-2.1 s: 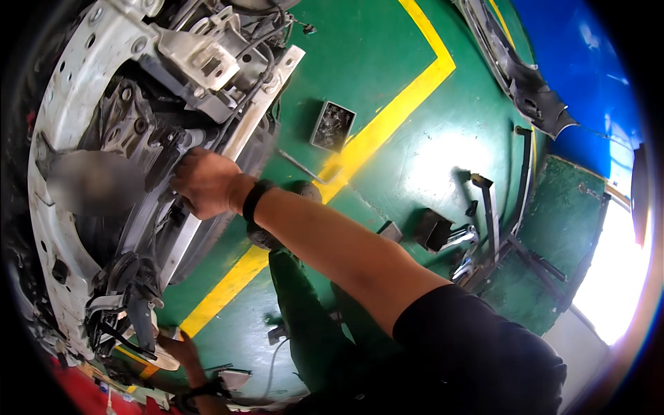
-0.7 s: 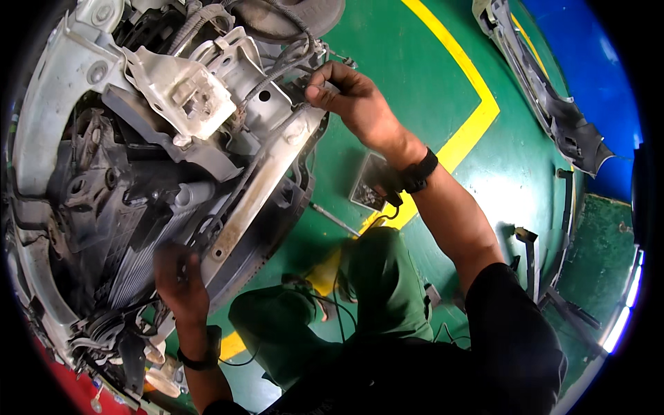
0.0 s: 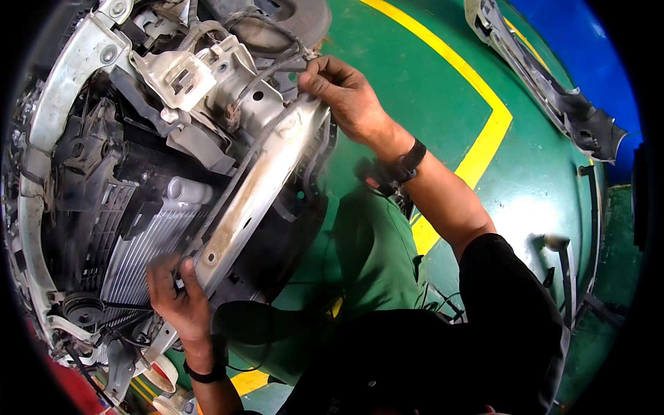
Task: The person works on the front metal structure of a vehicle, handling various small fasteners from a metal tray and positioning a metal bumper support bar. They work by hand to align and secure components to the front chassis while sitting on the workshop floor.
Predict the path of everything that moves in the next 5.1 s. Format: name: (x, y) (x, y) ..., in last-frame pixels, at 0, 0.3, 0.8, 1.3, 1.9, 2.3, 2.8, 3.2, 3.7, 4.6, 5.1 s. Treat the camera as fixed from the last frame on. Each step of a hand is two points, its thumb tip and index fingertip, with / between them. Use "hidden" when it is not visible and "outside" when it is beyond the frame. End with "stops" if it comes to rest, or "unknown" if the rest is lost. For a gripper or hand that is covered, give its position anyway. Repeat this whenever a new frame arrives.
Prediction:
white metal bumper support bar: (218, 252) (213, 257) (204, 278) (202, 283) (202, 283) (206, 275) (202, 283) (204, 281) (199, 303) (193, 306) (201, 305)
black wiring harness: (202, 239) (197, 244) (196, 241) (209, 226) (212, 228) (214, 224) (221, 248) (225, 256) (224, 288) (229, 284) (238, 284)
left hand: (183, 261)/(178, 260) (184, 263)/(180, 260) (178, 262)/(178, 252) (189, 258)/(184, 252) (190, 257)/(185, 253) (191, 254)/(185, 246) (189, 286)/(179, 274) (200, 295)/(192, 285) (218, 329)/(213, 332) (216, 325)/(203, 319) (223, 328)/(213, 324)
right hand: (303, 77)/(305, 82) (297, 85)/(303, 88) (264, 164)/(261, 143) (214, 234)/(197, 223) (208, 244)/(192, 230) (201, 239)/(205, 225) (218, 238)/(209, 229) (231, 257)/(221, 248) (236, 267)/(224, 250) (247, 270)/(228, 261) (250, 262)/(236, 259)

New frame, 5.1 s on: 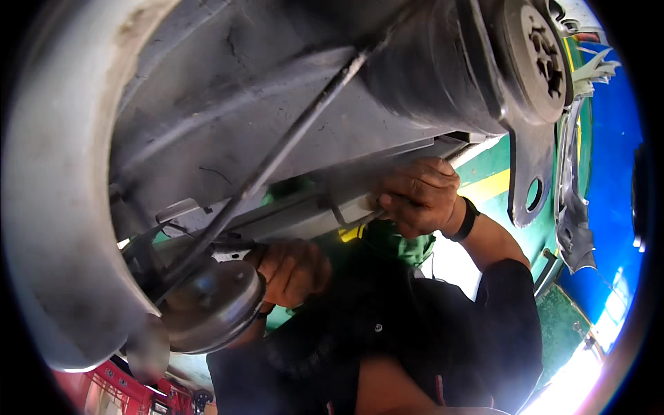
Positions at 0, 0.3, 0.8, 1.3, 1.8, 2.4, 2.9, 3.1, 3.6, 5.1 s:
white metal bumper support bar: (301, 226) (303, 230) (329, 210) (324, 210) (297, 212) (266, 223) (273, 226) (272, 229) (331, 215) (308, 215)
black wiring harness: (332, 207) (336, 216) (337, 188) (335, 186) (342, 180) (265, 194) (265, 203) (269, 205) hidden hidden
left hand: (317, 257)/(309, 251) (317, 258)/(310, 254) (310, 217)/(303, 221) (313, 208)/(307, 212) (331, 196)/(328, 185) (235, 227)/(215, 213) (223, 230)/(220, 221) (225, 232)/(222, 221) (257, 237)/(208, 239) (293, 247)/(301, 240)
right hand: (388, 203)/(391, 201) (389, 206)/(392, 202) (393, 183)/(386, 174) (398, 177)/(385, 169) (397, 175)/(381, 170) (338, 183)/(324, 143) (326, 187)/(326, 178) (331, 188)/(330, 174) (330, 197)/(325, 193) (353, 206)/(334, 191)

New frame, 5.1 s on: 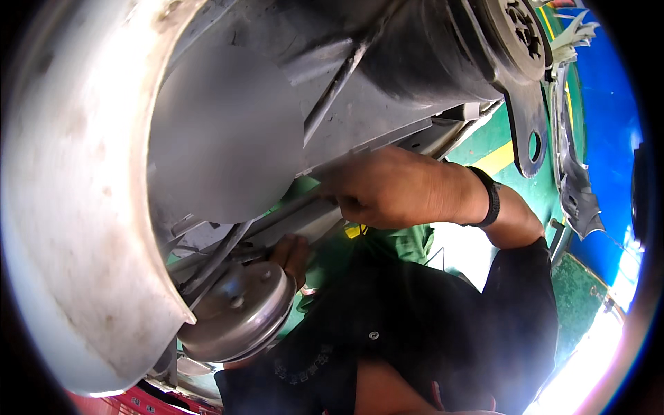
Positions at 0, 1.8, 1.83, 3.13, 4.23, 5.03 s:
left hand: (296, 254)/(303, 245) (288, 246)/(290, 231) (289, 246)/(291, 231) (292, 250)/(287, 230) (292, 251)/(291, 232) (298, 253)/(300, 235)
right hand: (349, 205)/(328, 193) (360, 208)/(345, 197) (360, 208)/(344, 196) (360, 207)/(342, 202) (362, 230)/(330, 193) (356, 215)/(345, 201)

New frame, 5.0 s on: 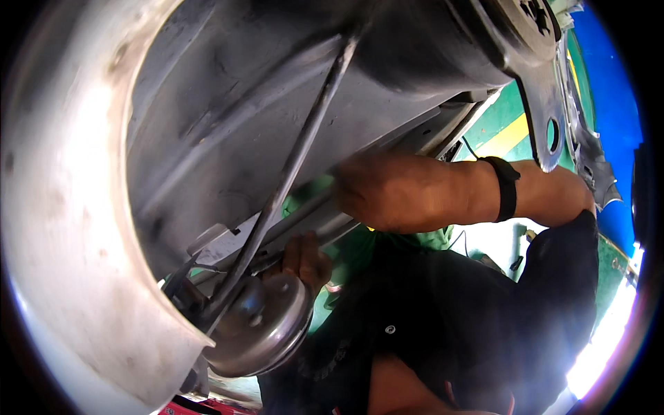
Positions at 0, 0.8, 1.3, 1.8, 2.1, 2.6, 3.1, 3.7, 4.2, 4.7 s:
white metal bumper support bar: (316, 226) (277, 243) (278, 241) (275, 236) (282, 230) (259, 245) (240, 262) (236, 266) (234, 265) (233, 273)
black wiring harness: hidden (263, 221) (262, 243) (250, 241) (253, 236) (243, 262) (237, 218) (244, 228) (247, 225) (252, 241)
left hand: (316, 250)/(317, 232) (249, 261)/(223, 234) (246, 269)/(243, 263) (244, 261)/(237, 255) (241, 255)/(235, 255) (296, 283)/(275, 279) (186, 288)/(170, 275) (184, 299)/(179, 289) (181, 290)/(175, 284) (187, 296)/(182, 292)
right hand: (371, 207)/(358, 193) (354, 200)/(334, 176) (342, 190)/(319, 160) (338, 186)/(313, 156) (341, 194)/(323, 161) (325, 201)/(318, 167) (317, 204)/(318, 165) (320, 194)/(327, 164) (320, 190)/(325, 160) (323, 198)/(330, 176)

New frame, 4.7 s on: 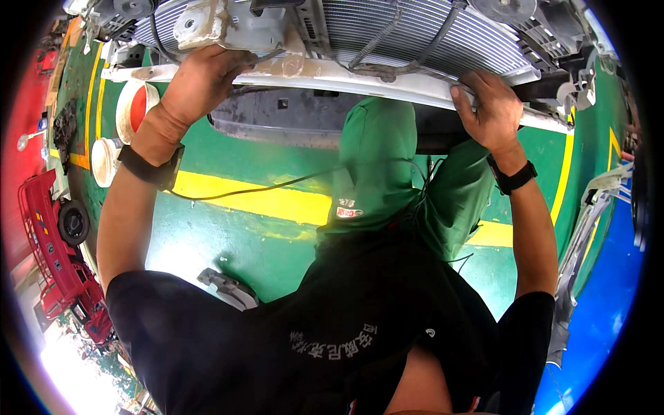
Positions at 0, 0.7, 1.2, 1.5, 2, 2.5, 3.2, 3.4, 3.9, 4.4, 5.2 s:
white metal bumper support bar: (332, 77) (315, 76) (320, 75) (317, 75) (315, 73) (330, 79) (356, 76) (367, 76) (389, 82) (392, 85) (411, 79)
black wiring harness: (373, 72) (375, 70) (378, 69) (379, 70) (382, 72) (377, 69) (380, 68) (380, 68) (383, 60) (373, 61) hidden
left hand: (244, 70)/(250, 58) (183, 70)/(188, 55) (185, 63)/(186, 59) (187, 62)/(187, 59) (186, 65)/(188, 49) (193, 68)/(200, 52) (326, 139)/(321, 95) (387, 103)/(373, 61) (375, 36)/(361, 30) (377, 0)/(372, 6) (420, 65)/(395, 54)
right hand: (455, 87)/(467, 81) (455, 87)/(466, 82) (457, 86)/(467, 81) (458, 86)/(467, 81) (461, 86)/(468, 79) (458, 89)/(469, 80) (467, 106)/(474, 75) (464, 104)/(473, 75) (462, 104)/(474, 76) (458, 104)/(469, 73) (479, 111)/(490, 84)

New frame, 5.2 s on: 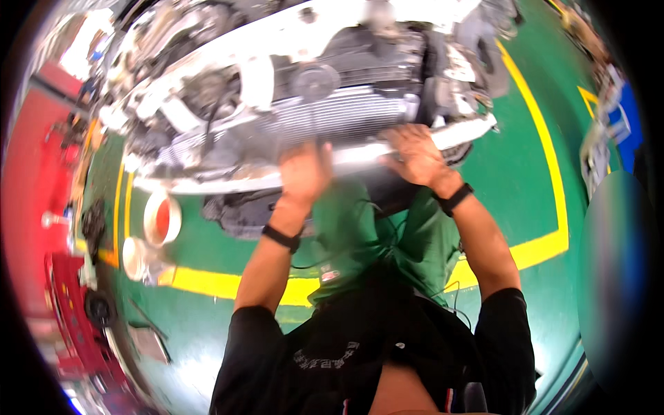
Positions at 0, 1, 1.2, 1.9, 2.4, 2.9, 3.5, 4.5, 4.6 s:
white metal bumper support bar: (322, 164) (340, 164) (362, 156) (361, 158) (354, 157) (346, 158) (339, 158) (378, 133) (384, 145)
black cable with plug connector: hidden hidden (466, 79) (508, 111) (488, 115) (503, 98) (488, 132) hidden hidden
left hand: (325, 151)/(309, 152) (314, 160)/(301, 151) (312, 160)/(298, 150) (307, 160)/(291, 148) (302, 162)/(281, 149) (301, 160)/(283, 149) (295, 161)/(274, 150) (367, 142)/(384, 139) (383, 148)/(392, 140)
right hand: (381, 160)/(380, 135) (456, 119)/(463, 101) (470, 101)/(473, 87) (508, 112)/(502, 111) (487, 126)/(484, 125) (503, 96)/(496, 94) (475, 130)/(462, 133) (461, 229)/(464, 221) (462, 233)/(466, 221)

